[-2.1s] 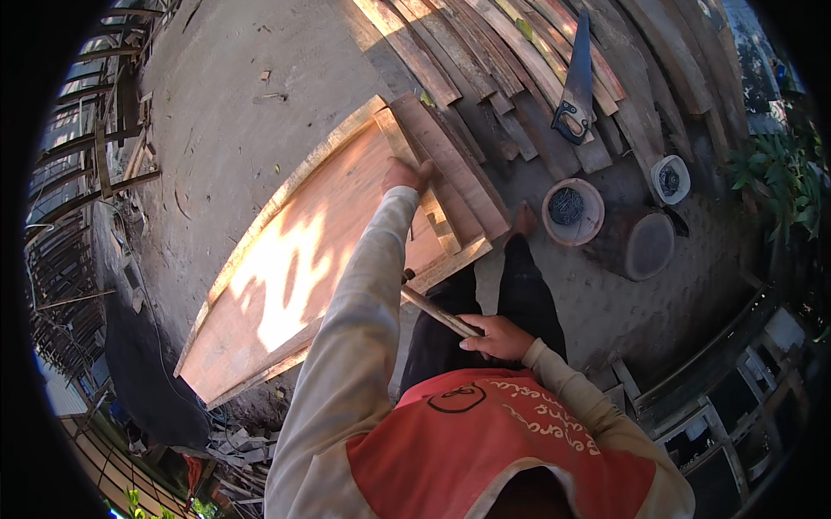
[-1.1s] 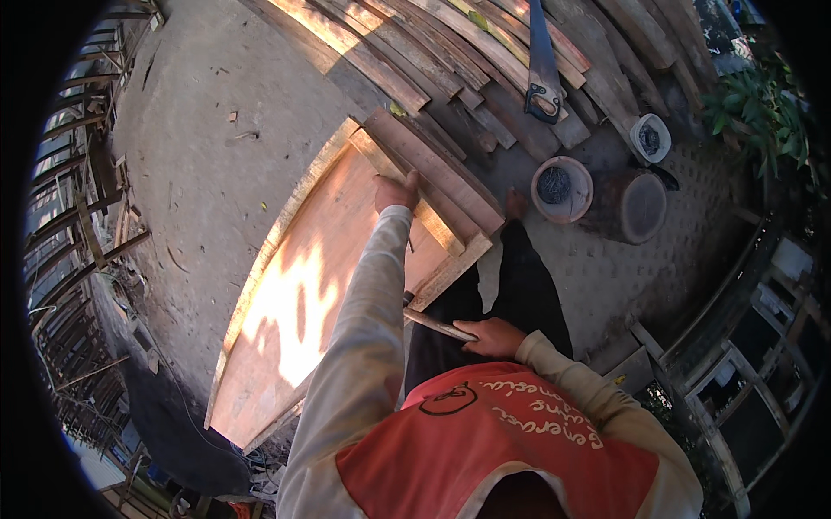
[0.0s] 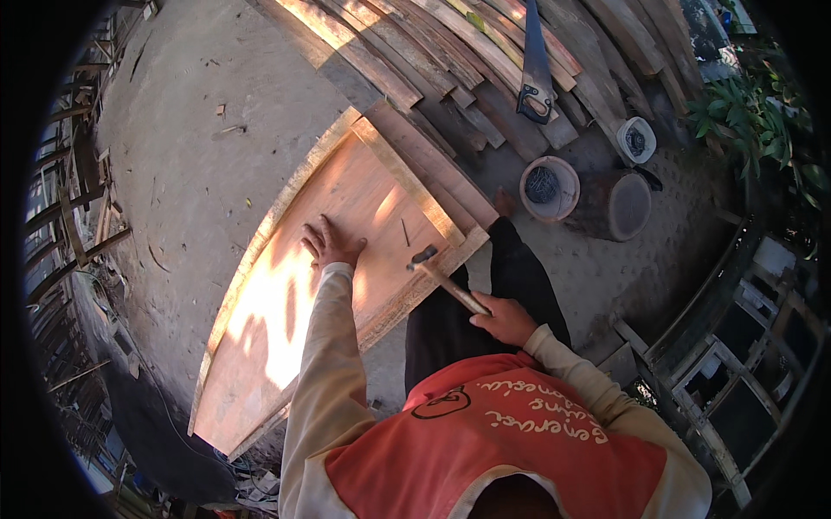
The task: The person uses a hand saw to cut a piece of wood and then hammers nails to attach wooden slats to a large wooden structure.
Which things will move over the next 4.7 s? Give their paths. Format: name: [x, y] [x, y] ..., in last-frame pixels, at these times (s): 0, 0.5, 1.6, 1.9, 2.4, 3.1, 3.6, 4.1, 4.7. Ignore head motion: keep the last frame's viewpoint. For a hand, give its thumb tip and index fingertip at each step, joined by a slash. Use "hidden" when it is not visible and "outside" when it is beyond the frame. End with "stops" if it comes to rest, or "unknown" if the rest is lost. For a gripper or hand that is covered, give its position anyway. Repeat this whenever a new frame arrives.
ball-peen hammer with wooden handle: [449, 285] [470, 268] [470, 265] [472, 250] [476, 245] [485, 250] [497, 235] [506, 225] [538, 210]
short wooden slat: [409, 180] [409, 180] [427, 154] stops
left hand: [363, 245]/[320, 217] [365, 215]/[323, 199] [432, 115]/[408, 127] [431, 112]/[408, 125] [426, 119]/[405, 132] [434, 119]/[413, 132] [435, 120]/[413, 131] [435, 119]/[415, 131] [434, 117]/[407, 130]
right hand: [473, 320]/[472, 293] [489, 304]/[493, 275] [494, 292]/[485, 263] [498, 282]/[491, 257] [502, 278]/[504, 249] [509, 280]/[508, 254] [517, 276]/[516, 251] [528, 268]/[525, 240] [569, 257]/[555, 236]

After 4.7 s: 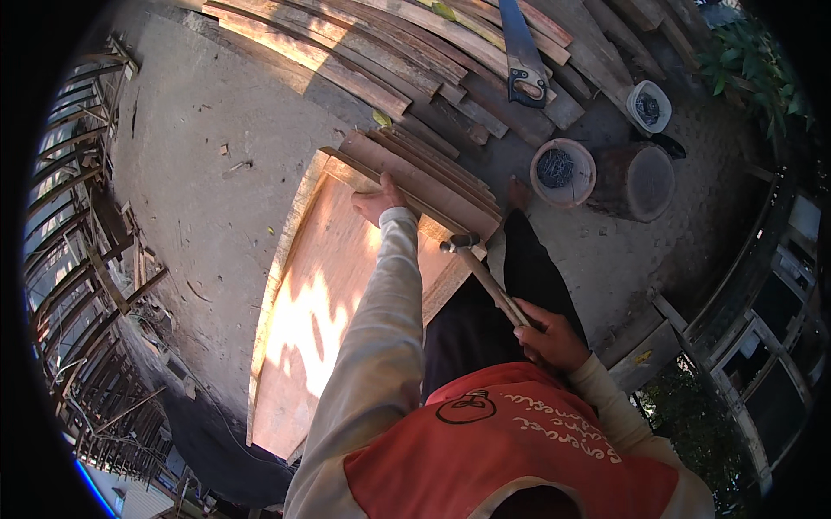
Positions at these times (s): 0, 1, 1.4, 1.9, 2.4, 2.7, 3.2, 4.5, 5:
ball-peen hammer with wooden handle: [486, 279] [368, 133] [363, 129] [466, 222] [476, 289] [449, 303] [465, 251] [495, 196] [562, 209]
short wooden slat: [393, 204] [387, 208] [387, 210] [398, 210] [396, 202] [394, 196] [393, 196] [401, 221] [394, 220]
left hand: [384, 175]/[362, 193] [412, 174]/[403, 197] [406, 173]/[395, 195] [404, 184]/[386, 200] [408, 175]/[392, 189] [401, 158]/[387, 178] [399, 157]/[379, 175] [392, 159]/[376, 179] [357, 203]/[361, 217]
right hand: [515, 332]/[509, 301] [387, 138]/[372, 158] [382, 148]/[385, 163] [484, 280]/[475, 263] [496, 332]/[490, 309] [473, 328]/[462, 312] [478, 284]/[479, 266] [522, 209]/[512, 221] [579, 231]/[575, 233]

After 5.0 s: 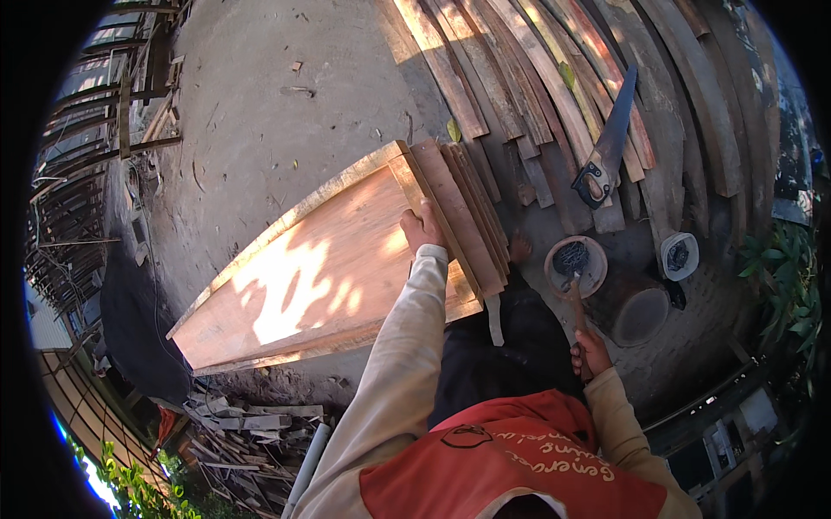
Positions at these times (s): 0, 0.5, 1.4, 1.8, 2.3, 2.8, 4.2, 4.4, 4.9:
ball-peen hammer with wooden handle: [576, 306] hidden hidden hidden [402, 205] [402, 179] hidden hidden hidden
short wooden slat: [426, 218] [449, 231] stops
long steel nail: hidden [375, 314] [285, 372] [273, 369] [269, 267] [273, 141] [296, 179] [293, 173] [309, 139]
left hand: [424, 201]/[417, 212] [394, 305]/[386, 299] [312, 355]/[314, 350] [304, 352]/[305, 347] [305, 264]/[311, 262] [319, 145]/[322, 141] [336, 164]/[341, 161] [336, 159]/[339, 157] [346, 144]/[350, 146]
right hand: [579, 331]/[574, 329] [552, 400]/[552, 397] [487, 438]/[494, 429] [467, 397]/[474, 384] [412, 247]/[420, 233] [411, 199]/[427, 190] [357, 207]/[381, 204] [360, 203]/[385, 200] [387, 193]/[399, 188]

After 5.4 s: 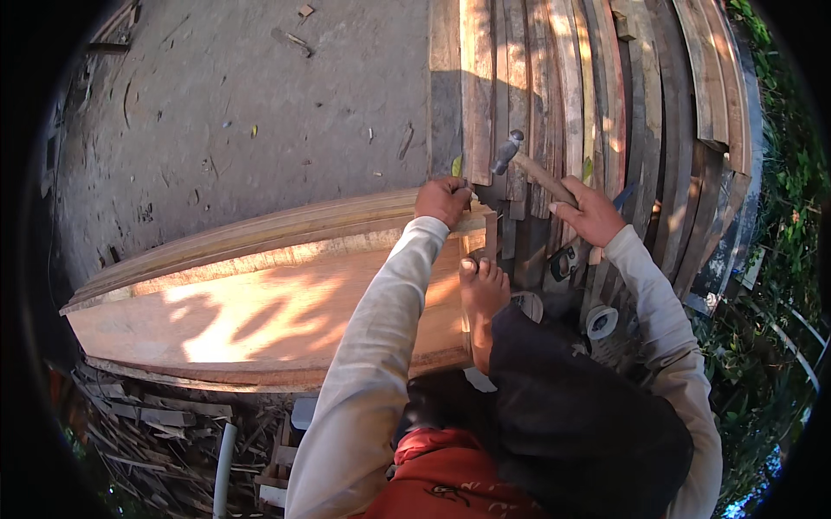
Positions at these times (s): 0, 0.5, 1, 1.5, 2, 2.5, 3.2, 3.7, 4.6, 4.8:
ball-peen hammer with wooden handle: [538, 174] [526, 89] [545, 69] [523, 141] [510, 165] [513, 132] [536, 95] [520, 131] [494, 138] [572, 9]
left hand: [467, 192]/[465, 196] [468, 189]/[466, 186] [473, 189]/[472, 188] [474, 193]/[471, 194] [476, 196]/[472, 197] [477, 190]/[472, 192] [481, 192]/[471, 197] [482, 193]/[471, 193] [474, 192]/[465, 194] [432, 177]/[421, 178]
right hand: [554, 208]/[563, 197] [537, 131]/[544, 130] [540, 132]/[547, 128] [542, 158]/[543, 146] [539, 167]/[541, 152] [545, 152]/[543, 139] [556, 141]/[556, 132] [547, 146]/[544, 134] [534, 159]/[532, 145] [569, 56]/[574, 56]

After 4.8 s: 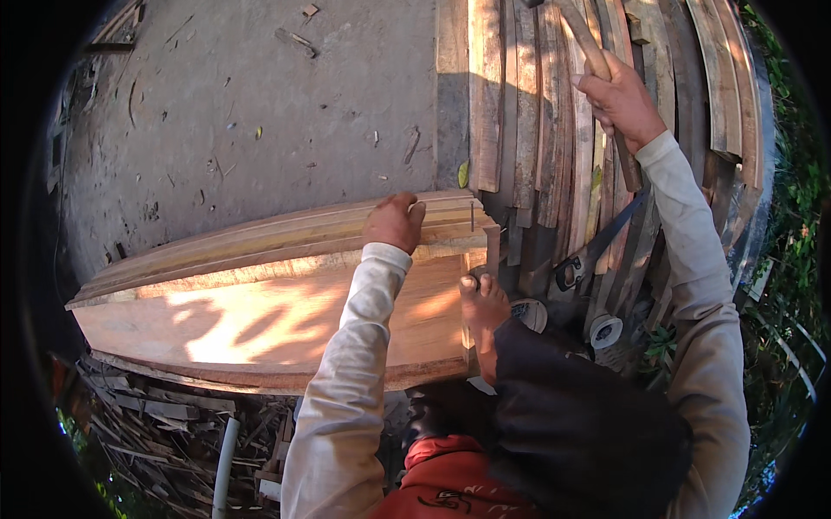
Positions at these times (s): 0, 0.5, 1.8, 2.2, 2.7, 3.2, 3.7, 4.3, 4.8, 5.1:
ball-peen hammer with wooden handle: [579, 31] [546, 31] [454, 132] [485, 189] [470, 174] [476, 167] [470, 137] [554, 18] [598, 5] [505, 180]
left hand: [425, 209]/[415, 208] [377, 220]/[369, 234] [359, 228]/[356, 241] [367, 223]/[363, 236] [366, 229]/[361, 243] [368, 229]/[361, 240] [373, 225]/[364, 234] [367, 223]/[358, 233] [368, 217]/[360, 226] [375, 226]/[367, 234]
right hand: [573, 87]/[579, 85] [536, 89]/[542, 90] [502, 171]/[505, 158] [513, 198]/[513, 186] [507, 196]/[513, 180] [511, 173]/[516, 158] [509, 180]/[515, 167] [523, 73]/[536, 74] [552, 51]/[564, 52] [537, 178]/[534, 163]

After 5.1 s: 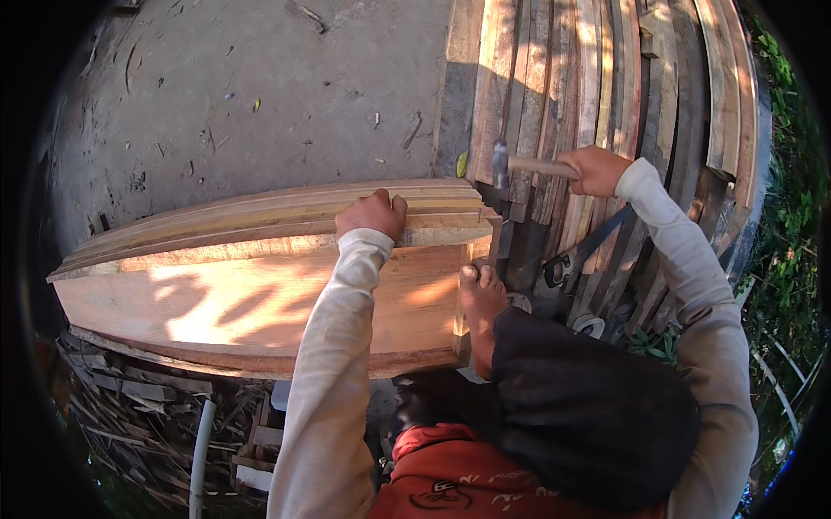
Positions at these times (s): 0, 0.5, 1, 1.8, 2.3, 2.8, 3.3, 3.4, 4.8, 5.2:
ball-peen hammer with wooden handle: [534, 165] [511, 154] [538, 105] [501, 213] [510, 204] [507, 210] [514, 205] [515, 129] [526, 122] [563, 181]
left hand: [395, 200]/[382, 209] [394, 206]/[382, 217] [394, 205]/[381, 213] [395, 207]/[381, 216] [392, 198]/[380, 206] [392, 212]/[380, 219] [389, 211]/[377, 220] [386, 210]/[374, 220] [376, 198]/[364, 207] [388, 203]/[374, 210]
right hand: [566, 166]/[563, 152] [552, 179]/[547, 162] [569, 151]/[570, 141] [536, 210]/[536, 195] [548, 230]/[540, 212] [541, 174]/[546, 166] [557, 221]/[542, 200] [552, 165]/[544, 143] [546, 165]/[547, 151] [566, 229]/[571, 217]

